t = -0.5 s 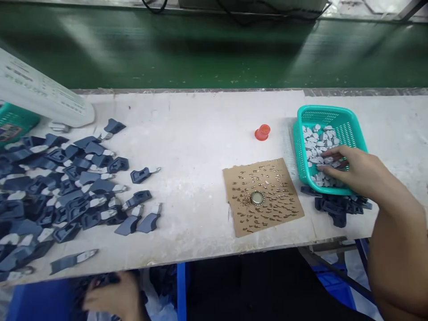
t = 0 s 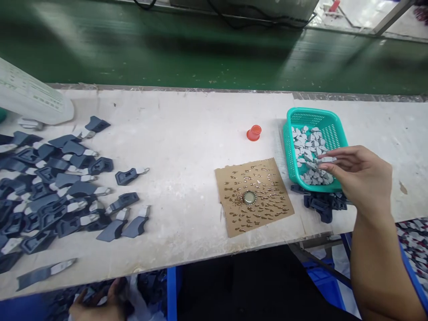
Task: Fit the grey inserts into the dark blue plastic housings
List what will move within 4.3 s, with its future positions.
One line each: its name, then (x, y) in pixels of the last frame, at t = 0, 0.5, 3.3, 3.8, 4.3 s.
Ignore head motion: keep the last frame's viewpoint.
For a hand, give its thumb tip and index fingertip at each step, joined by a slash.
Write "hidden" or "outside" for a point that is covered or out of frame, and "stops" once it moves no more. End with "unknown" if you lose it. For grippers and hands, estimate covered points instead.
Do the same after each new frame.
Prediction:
dark blue plastic housing: hidden hidden (242, 227) (187, 207) (116, 181)
grey plastic insert: (326, 160) (317, 179) (259, 219) (202, 198) (129, 171)
right hand: (316, 164)/(324, 155) (307, 191)/(306, 180) (230, 234)/(235, 234) (325, 161)/(327, 156) (311, 163)/(312, 162)

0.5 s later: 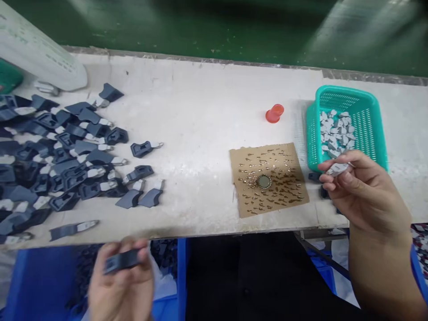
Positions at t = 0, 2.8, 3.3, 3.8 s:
dark blue plastic housing: hidden (251, 209) (198, 184) (130, 151)
grey plastic insert: (338, 169) (269, 204) (213, 177) (142, 142)
right hand: (336, 175)/(336, 164) (243, 213)/(249, 212) (351, 149)/(353, 144) (334, 150)/(333, 151)

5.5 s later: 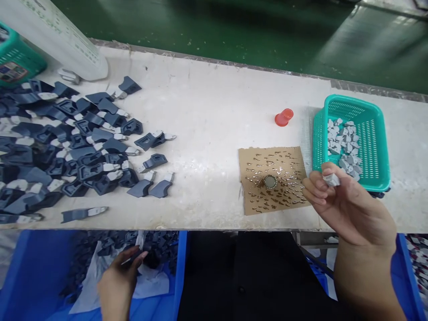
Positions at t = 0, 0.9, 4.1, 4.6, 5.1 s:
dark blue plastic housing: (131, 259) (244, 199) (167, 141) stops
grey plastic insert: (331, 180) (300, 191) (182, 146) stops
grey plastic insert: hidden hidden (336, 154) (359, 167) (349, 175)
left hand: (146, 247)/(142, 248) (236, 206)/(234, 195) (166, 226)/(162, 219) (159, 232)/(156, 225) (149, 244)/(132, 239)
right hand: (340, 181)/(325, 179) (299, 197)/(299, 186) (337, 155)/(342, 150) (369, 164)/(365, 162) (334, 182)/(334, 171)

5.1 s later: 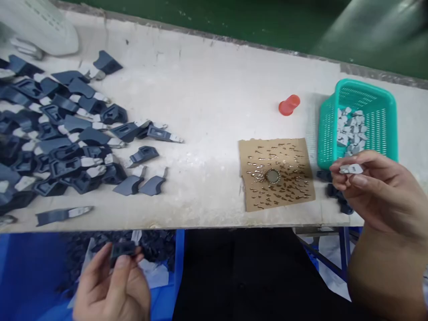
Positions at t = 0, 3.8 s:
grey plastic insert: (351, 169) (173, 149)
dark blue plastic housing: (123, 251) (164, 160)
left hand: (141, 246)/(121, 241) (163, 199)/(153, 194)
right hand: (348, 179)/(346, 166) (366, 148)/(355, 140)

